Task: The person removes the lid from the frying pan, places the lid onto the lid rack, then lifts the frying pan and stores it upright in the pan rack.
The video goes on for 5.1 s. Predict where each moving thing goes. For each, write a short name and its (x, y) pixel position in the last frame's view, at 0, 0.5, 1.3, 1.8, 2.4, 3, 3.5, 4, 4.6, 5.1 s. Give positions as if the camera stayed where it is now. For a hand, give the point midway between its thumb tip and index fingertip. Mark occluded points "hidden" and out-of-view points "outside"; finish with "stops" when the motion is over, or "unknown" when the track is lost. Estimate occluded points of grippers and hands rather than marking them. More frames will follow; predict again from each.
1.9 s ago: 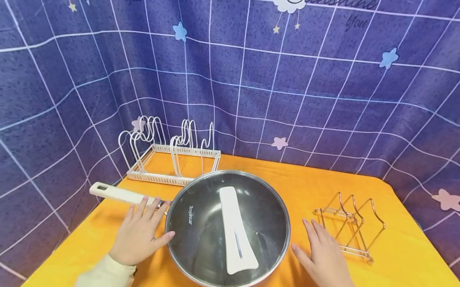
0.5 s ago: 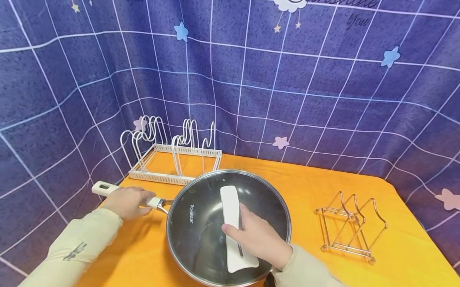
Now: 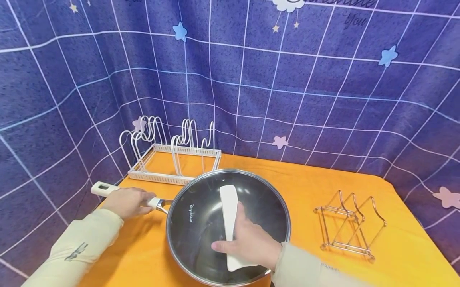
glass lid with white handle: (229, 226) (228, 226) (229, 225) (229, 226) (229, 225) (229, 224) (237, 209) (242, 203) (254, 194) (287, 186)
left hand: (149, 205) (148, 205) (148, 206) (148, 205) (146, 203) (139, 204) (140, 203) (144, 202) (141, 204) (157, 197)
right hand: (225, 222) (228, 223) (243, 223) (243, 221) (244, 222) (246, 222) (260, 209) (270, 206) (282, 207) (309, 207)

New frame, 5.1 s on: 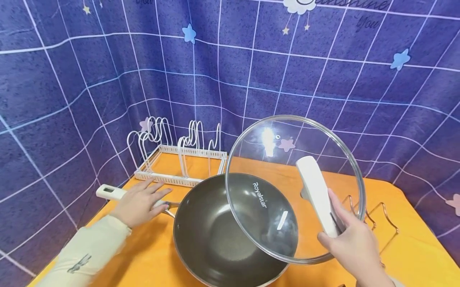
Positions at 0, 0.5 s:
glass lid with white handle: (295, 190) (324, 182)
left hand: (164, 198) (188, 197)
right hand: (320, 212) (339, 211)

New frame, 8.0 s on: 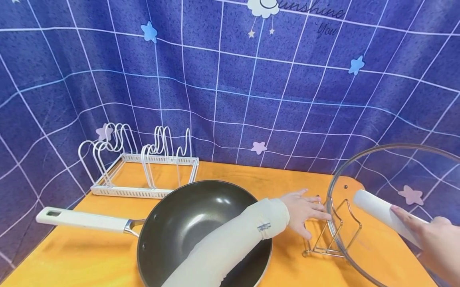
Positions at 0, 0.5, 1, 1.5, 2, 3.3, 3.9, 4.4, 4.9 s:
glass lid with white handle: (401, 217) (404, 218) (401, 217) (402, 219) (404, 219) (400, 219) (399, 218) (402, 219) (385, 221)
left hand: (318, 229) (318, 229) (318, 230) (318, 229) (317, 229) (317, 229) (317, 229) (320, 230) (289, 224)
right hand: (403, 231) (402, 228) (395, 227) (396, 227) (390, 222) (383, 222) (383, 220) (382, 220) (354, 229)

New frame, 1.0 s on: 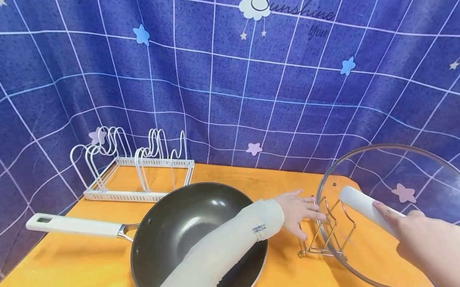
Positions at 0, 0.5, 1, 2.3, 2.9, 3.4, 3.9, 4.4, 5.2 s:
glass lid with white handle: (392, 215) (393, 217) (394, 217) (391, 216) (390, 216) (392, 217) (372, 219) stops
left hand: (313, 229) (313, 229) (312, 228) (312, 228) (312, 229) (314, 230) (284, 225) (235, 210) (158, 214)
right hand: (387, 224) (389, 225) (382, 220) (376, 220) (375, 218) (374, 218) (347, 228) (301, 250) (285, 245)

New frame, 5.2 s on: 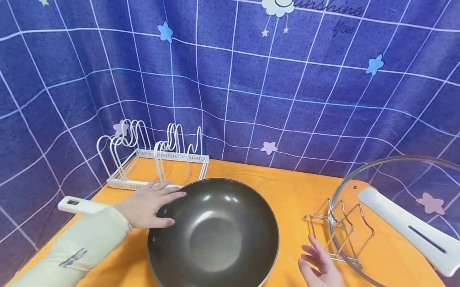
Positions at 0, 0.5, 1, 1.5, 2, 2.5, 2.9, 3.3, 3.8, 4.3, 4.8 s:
black frying pan with white handle: (213, 238) (209, 239) (208, 236) (217, 236) (228, 229) (231, 230) (230, 230) (231, 230) (237, 219) (240, 211) (232, 214)
left hand: (174, 206) (128, 216) (121, 218) (123, 226) (134, 225) (135, 223) (125, 231) (123, 234) (134, 229) (142, 225) (137, 220)
right hand: (298, 247) (270, 252) (268, 255) (275, 249) (283, 233) (286, 239) (278, 248) (281, 247) (286, 231) (288, 222) (269, 236)

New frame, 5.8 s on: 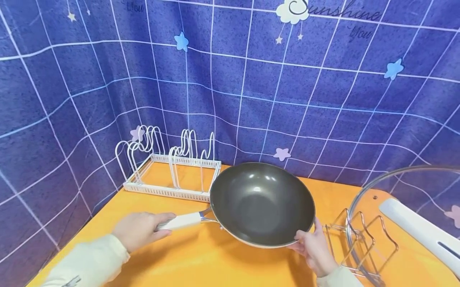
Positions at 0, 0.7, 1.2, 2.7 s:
black frying pan with white handle: (262, 206) (265, 198) (265, 199) (269, 194)
left hand: (168, 224) (174, 222) (172, 228) (209, 261)
right hand: (302, 226) (303, 215) (291, 224) (281, 225)

